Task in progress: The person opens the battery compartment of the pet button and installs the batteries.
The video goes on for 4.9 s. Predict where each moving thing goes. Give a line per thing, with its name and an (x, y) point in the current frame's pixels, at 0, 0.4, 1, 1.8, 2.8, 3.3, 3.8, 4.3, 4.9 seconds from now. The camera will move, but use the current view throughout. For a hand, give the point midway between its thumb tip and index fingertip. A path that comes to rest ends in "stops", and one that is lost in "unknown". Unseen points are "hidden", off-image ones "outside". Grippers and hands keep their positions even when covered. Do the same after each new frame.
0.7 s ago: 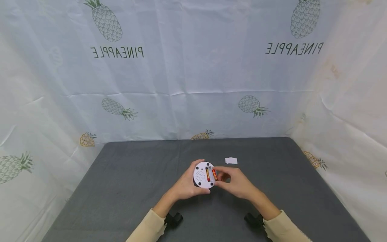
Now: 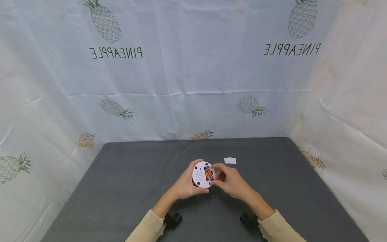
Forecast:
right hand: (210, 178) (210, 175) (209, 173) (214, 170) (229, 157) (230, 158) (230, 160) (229, 164) (226, 166)

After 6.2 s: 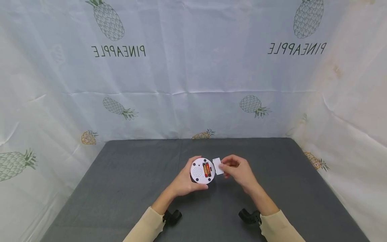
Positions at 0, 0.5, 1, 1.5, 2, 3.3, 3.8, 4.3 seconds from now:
white battery cover: (218, 166) (213, 169) (210, 172) (210, 172) (210, 172) (213, 174) (214, 175) hidden
right hand: (220, 166) (215, 170) stops

